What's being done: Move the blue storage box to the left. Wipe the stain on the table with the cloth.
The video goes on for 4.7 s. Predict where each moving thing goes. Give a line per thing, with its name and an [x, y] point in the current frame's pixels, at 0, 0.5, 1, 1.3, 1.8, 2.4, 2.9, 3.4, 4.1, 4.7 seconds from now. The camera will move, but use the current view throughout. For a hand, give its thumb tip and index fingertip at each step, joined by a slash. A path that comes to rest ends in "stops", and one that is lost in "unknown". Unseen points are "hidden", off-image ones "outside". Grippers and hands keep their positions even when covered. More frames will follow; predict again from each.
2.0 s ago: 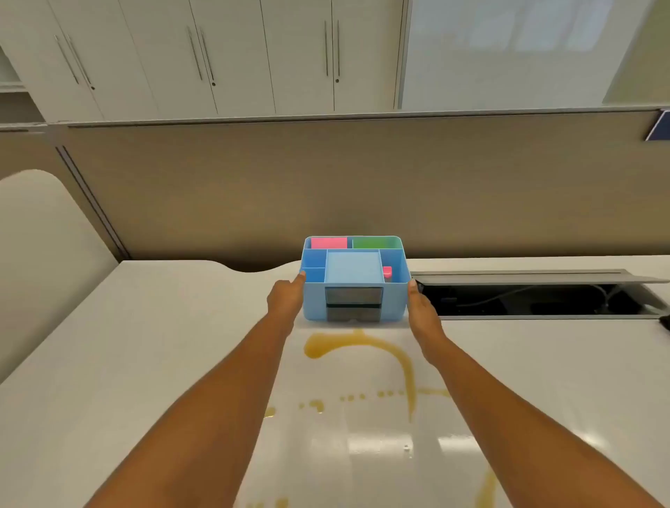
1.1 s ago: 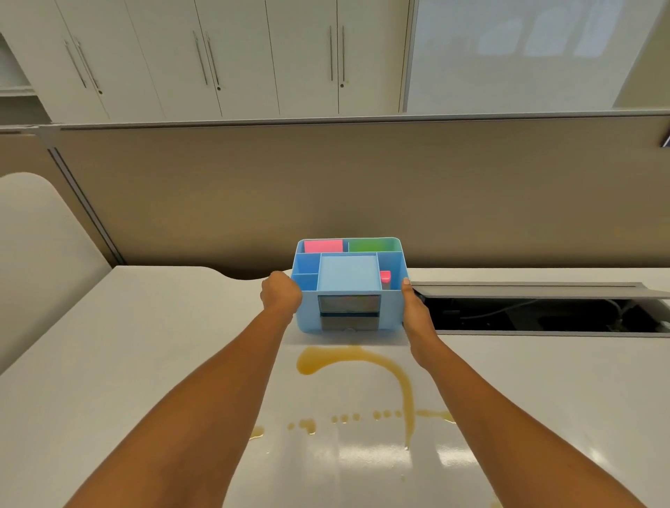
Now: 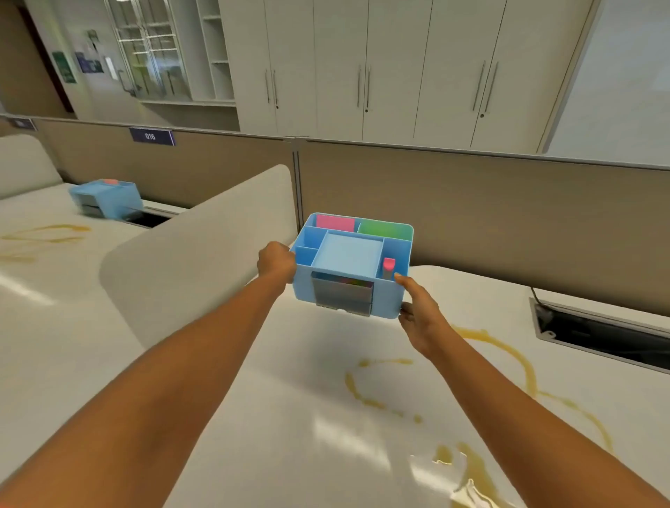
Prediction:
blue storage box: [350, 265] [282, 288] [278, 297] [279, 297] [276, 294] [262, 288] [253, 285] stops
left hand: [293, 249]/[290, 255] [232, 274]/[234, 281] [234, 283]/[233, 289] [233, 280]/[233, 287] [291, 301]/[292, 277] [275, 296]/[278, 272] [266, 292]/[269, 268] [266, 289]/[269, 270] [272, 328]/[296, 297] [378, 397]/[377, 362]
right hand: [395, 275]/[397, 280] [312, 300]/[315, 304] [303, 310]/[312, 315] [303, 307]/[312, 313] [315, 297]/[328, 300] [291, 291]/[301, 291] [279, 285]/[291, 286] [284, 287]/[296, 289] [300, 342]/[313, 333] [416, 412]/[428, 392]

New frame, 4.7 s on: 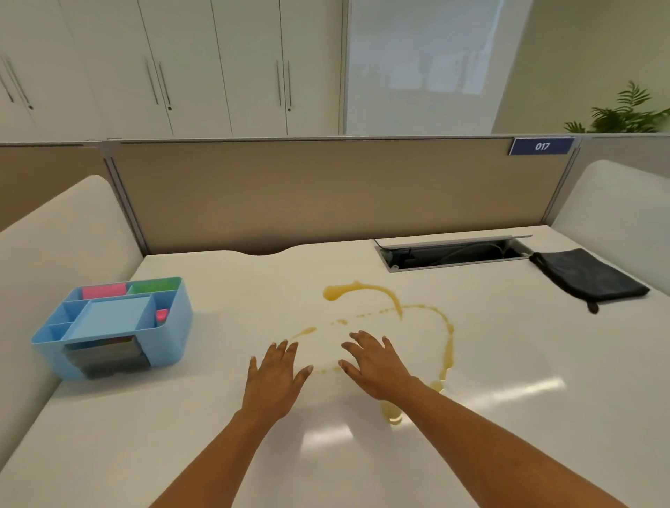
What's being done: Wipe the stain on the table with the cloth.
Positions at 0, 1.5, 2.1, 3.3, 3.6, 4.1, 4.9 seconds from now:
dark grey folded cloth: [588, 275] [626, 258] [624, 258] [617, 262] [600, 277] [532, 302] [483, 302]
left hand: [309, 364]/[294, 338] [514, 313]/[494, 300] [513, 312]/[493, 299] [511, 315]/[489, 300] [493, 317]/[461, 304] [435, 340]/[388, 325] [358, 319]/[338, 305]
right hand: [342, 359]/[343, 341] [566, 288]/[571, 282] [573, 286]/[569, 281] [570, 262]/[570, 259] [522, 275]/[519, 273] [439, 307]/[440, 309] [429, 324]/[444, 299]

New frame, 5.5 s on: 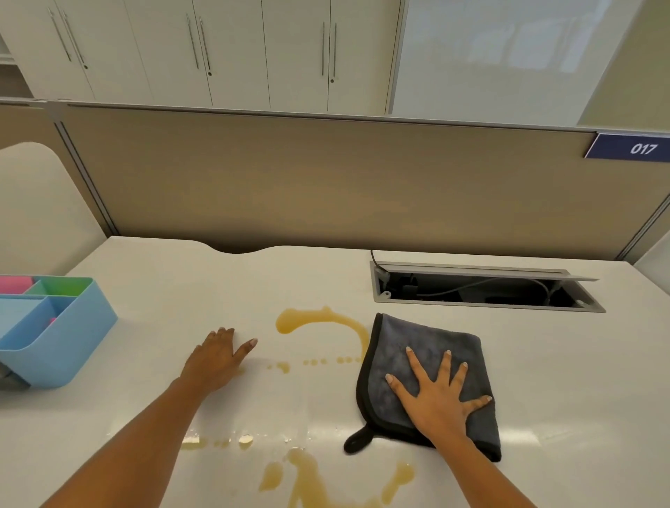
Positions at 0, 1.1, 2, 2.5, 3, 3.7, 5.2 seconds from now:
dark grey folded cloth: [429, 382] [372, 335] [306, 321] [282, 344] [284, 354] [295, 330] [183, 371]
left hand: [252, 341]/[231, 329] [255, 334]/[226, 321] [251, 330]/[223, 310] [236, 325]/[221, 309] [201, 352]/[195, 332] [127, 398]/[114, 365] [113, 397]/[106, 358]
right hand: [387, 377]/[417, 341] [339, 337]/[358, 304] [274, 329]/[284, 300] [250, 352]/[260, 320] [248, 361]/[261, 327] [261, 335]/[277, 301] [130, 396]/[158, 348]

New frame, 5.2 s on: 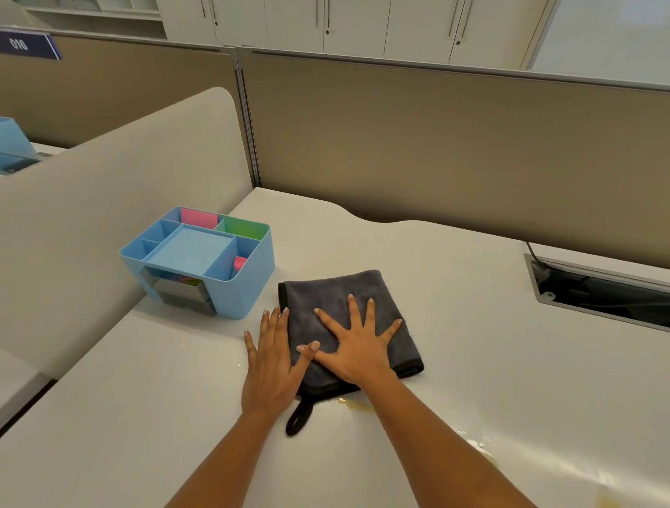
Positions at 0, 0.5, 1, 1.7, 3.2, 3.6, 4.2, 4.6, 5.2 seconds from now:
dark grey folded cloth: [344, 332] [343, 374] [378, 425] [400, 445] [344, 439] [381, 501] outside outside outside
left hand: [313, 346]/[283, 304] [307, 347]/[279, 308] [300, 421]/[283, 351] [265, 455]/[244, 377] [281, 435]/[261, 362] [302, 466]/[280, 383] outside/[325, 430] outside/[334, 436] outside/[335, 434]
right hand: [303, 345]/[319, 304] [299, 398]/[309, 340] [333, 453]/[345, 383] [325, 449]/[340, 384] [270, 444]/[273, 396] outside/[302, 444] outside/[408, 507] outside/[491, 504] [567, 480]/[552, 435]

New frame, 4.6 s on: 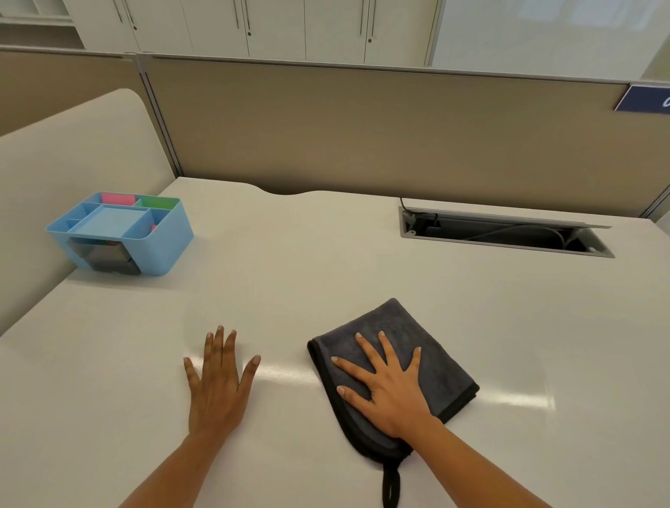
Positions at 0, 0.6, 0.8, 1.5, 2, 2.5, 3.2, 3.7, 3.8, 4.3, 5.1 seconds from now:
dark grey folded cloth: [390, 376] [410, 345] [409, 346] [407, 341] [408, 334] [407, 305] [357, 267] [298, 259] [290, 262] [263, 298] [370, 322]
left hand: [256, 363]/[231, 332] [261, 362]/[230, 329] [261, 363]/[231, 330] [242, 359]/[223, 328] [228, 325]/[210, 299] [233, 317]/[206, 295] [225, 318]/[209, 294] [221, 318]/[207, 291] [221, 317]/[206, 291] [216, 315]/[200, 289] [227, 316]/[208, 294]
right hand: [341, 387]/[334, 351] [387, 332]/[386, 311] [391, 333]/[422, 310] [378, 338]/[417, 323] [381, 330]/[420, 315] [384, 307]/[415, 287] [333, 268]/[360, 252] [275, 263]/[299, 243] [264, 266]/[290, 245] [240, 312]/[258, 281] [355, 333]/[375, 303]

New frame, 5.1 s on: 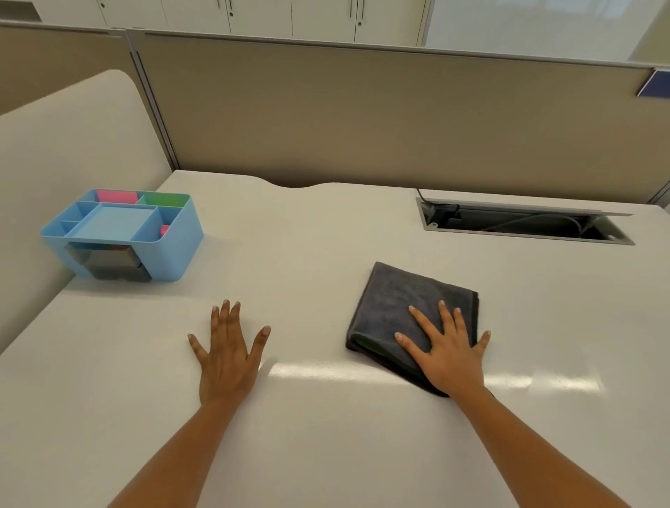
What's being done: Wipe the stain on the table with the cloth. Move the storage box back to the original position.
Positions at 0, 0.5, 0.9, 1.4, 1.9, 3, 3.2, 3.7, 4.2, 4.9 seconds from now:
blue storage box: [124, 234] [124, 234] [124, 234] [124, 234] [124, 234] [124, 234] [124, 234] [124, 234] [120, 233] [160, 239]
dark grey folded cloth: [417, 324] [429, 349] [415, 348] [351, 319] [317, 304] [318, 301] stops
left hand: [266, 326]/[235, 301] [264, 329]/[237, 303] [260, 340]/[236, 304] [256, 337]/[236, 302] [257, 332]/[239, 299] [242, 320]/[228, 303] [209, 302]/[194, 294] [95, 259]/[85, 264] [77, 252]/[70, 259] [120, 243]/[80, 234]
right hand: [403, 337]/[415, 302] [404, 367]/[432, 329] [378, 362]/[408, 325] [316, 337]/[342, 300] [300, 325]/[307, 284] [305, 336]/[317, 309] [283, 334]/[301, 324] [160, 256]/[190, 254] [159, 228]/[173, 237] [206, 245]/[218, 243]

